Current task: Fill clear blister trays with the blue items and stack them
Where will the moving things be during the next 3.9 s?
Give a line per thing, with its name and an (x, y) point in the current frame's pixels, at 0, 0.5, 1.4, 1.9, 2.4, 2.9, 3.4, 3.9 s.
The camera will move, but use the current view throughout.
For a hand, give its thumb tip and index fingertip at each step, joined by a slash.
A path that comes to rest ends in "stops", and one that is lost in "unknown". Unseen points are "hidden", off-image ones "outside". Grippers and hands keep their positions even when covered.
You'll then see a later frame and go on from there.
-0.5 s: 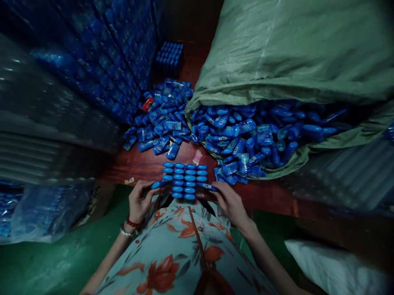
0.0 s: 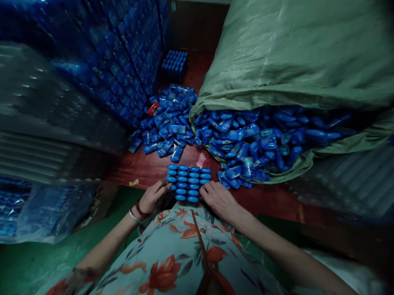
small blue bottle: hidden hidden (148, 181) (166, 191) (168, 185) stops
small blue bottle: hidden hidden (223, 177) (206, 194) (204, 194) stops
left hand: (167, 192)/(173, 186) (157, 171)/(161, 165) (146, 185)/(144, 179) (165, 197)/(172, 190) (166, 190)/(173, 187) (167, 193)/(173, 190) (169, 190)/(172, 188) (147, 163)/(149, 159)
right hand: (204, 193)/(204, 193) (208, 185)/(200, 177) (225, 178)/(218, 170) (214, 199)/(204, 193) (215, 202)/(201, 192) (211, 200)/(200, 195) (205, 194)/(199, 189) (228, 197)/(223, 190)

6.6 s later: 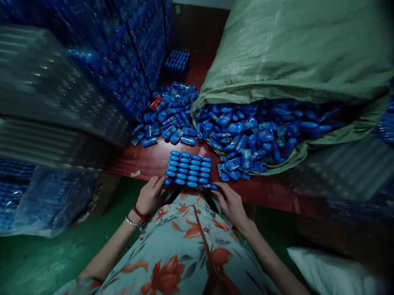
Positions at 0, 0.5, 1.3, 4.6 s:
clear blister tray filled with blue items: (188, 170) (188, 170) (189, 160) (174, 46)
left hand: (165, 186)/(170, 178) (167, 183)/(170, 183) (170, 169)/(171, 168) (168, 47)/(170, 56)
right hand: (216, 192)/(211, 184) (207, 191)/(202, 188) (207, 174)/(205, 171) (189, 38)/(175, 42)

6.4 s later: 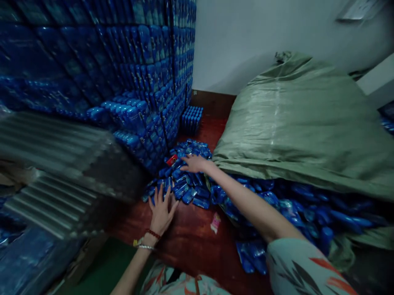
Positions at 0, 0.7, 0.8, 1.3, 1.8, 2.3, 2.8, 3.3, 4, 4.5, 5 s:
clear blister tray: hidden hidden hidden hidden hidden outside outside (207, 268) (206, 276) stops
small blue bottle: hidden hidden hidden hidden hidden hidden hidden (183, 210) (186, 249) (190, 242) (192, 239)
small blue bottle: hidden hidden hidden hidden hidden hidden hidden hidden (217, 225) (207, 242) (204, 242)
left hand: (176, 202)/(172, 187) (101, 216)/(79, 210) (44, 228)/(1, 228) (192, 278)/(206, 270) (238, 290)/outside outside (186, 245)/(184, 226) (184, 215)/(180, 209) (190, 258)/(186, 237) (187, 244)/(193, 235) (188, 247)/(196, 240)
right hand: (179, 165)/(182, 160) (171, 193)/(164, 188) (161, 207)/(153, 204) (302, 262)/(311, 248) outside outside outside (222, 242)/(217, 232) (218, 228)/(216, 216) (218, 246)/(204, 236) (215, 246)/(203, 240)

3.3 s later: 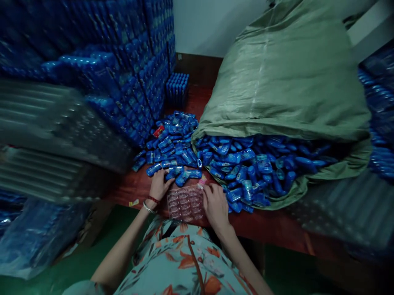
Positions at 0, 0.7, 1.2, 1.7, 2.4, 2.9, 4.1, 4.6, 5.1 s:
small blue bottle: (171, 174) (173, 200) (177, 195) (179, 193) (176, 183) stops
small blue bottle: hidden (200, 178) (192, 194) (189, 194) (188, 183) (187, 186) stops
small blue bottle: hidden (175, 171) (175, 171) (175, 171) (175, 171) (175, 171) (169, 198) (177, 195) (178, 190)
small blue bottle: hidden hidden (199, 176) (199, 176) (199, 176) (199, 176) (188, 193) (188, 196) (189, 192)
left hand: (172, 177)/(169, 173) (177, 205)/(174, 192) (175, 197)/(180, 191) (176, 200)/(183, 194) (174, 184)/(181, 184) (176, 188)/(180, 181) (165, 201)/(171, 196) (171, 194)/(178, 193) (173, 197)/(172, 184)
right hand: (205, 192)/(201, 186) (201, 181)/(199, 173) (201, 196)/(190, 190) (199, 196)/(189, 193) (192, 187)/(183, 183) (193, 185)/(186, 178) (195, 197)/(187, 193) (188, 198)/(182, 195) (195, 173)/(195, 163)

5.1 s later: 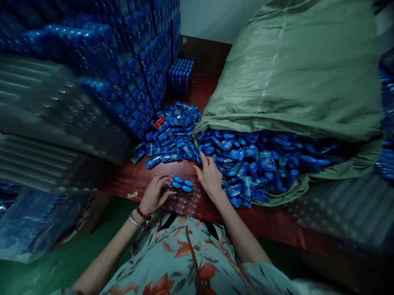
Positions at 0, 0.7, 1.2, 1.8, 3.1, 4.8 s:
small blue bottle: hidden (203, 172) (198, 166) (192, 159) (178, 186) (177, 186)
small blue bottle: hidden hidden (238, 197) (239, 195) (189, 190) (187, 187)
left hand: (173, 190)/(172, 178) (189, 194)/(187, 177) (207, 174)/(209, 173) (193, 166)/(194, 155) (176, 195)/(183, 190) (184, 232)/(198, 233)
right hand: (196, 168)/(197, 157) (248, 241)/(242, 237) (237, 195)/(231, 191) (237, 198)/(235, 191) (189, 196)/(185, 191) unknown

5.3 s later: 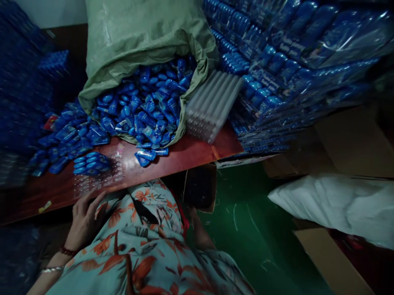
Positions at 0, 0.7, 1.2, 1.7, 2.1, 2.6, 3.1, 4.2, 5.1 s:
small blue bottle: hidden (54, 166) (54, 166) (56, 169) (48, 191) (69, 178) stops
small blue bottle: hidden (127, 157) (127, 156) (120, 155) (109, 148) (86, 173) stops
small blue bottle: hidden hidden hidden hidden hidden (110, 156) (110, 156) (124, 159) (92, 180)
small blue bottle: hidden hidden hidden hidden (63, 150) (63, 150) (63, 150) (76, 153) (70, 186)
left hand: (108, 203)/(105, 193) (67, 185)/(39, 174) (45, 180)/(45, 174) (60, 171)/(63, 162) (42, 196)/(42, 189) (64, 188)/(66, 175) (64, 184)/(76, 179) (78, 152)/(74, 155) (71, 193)/(75, 184)

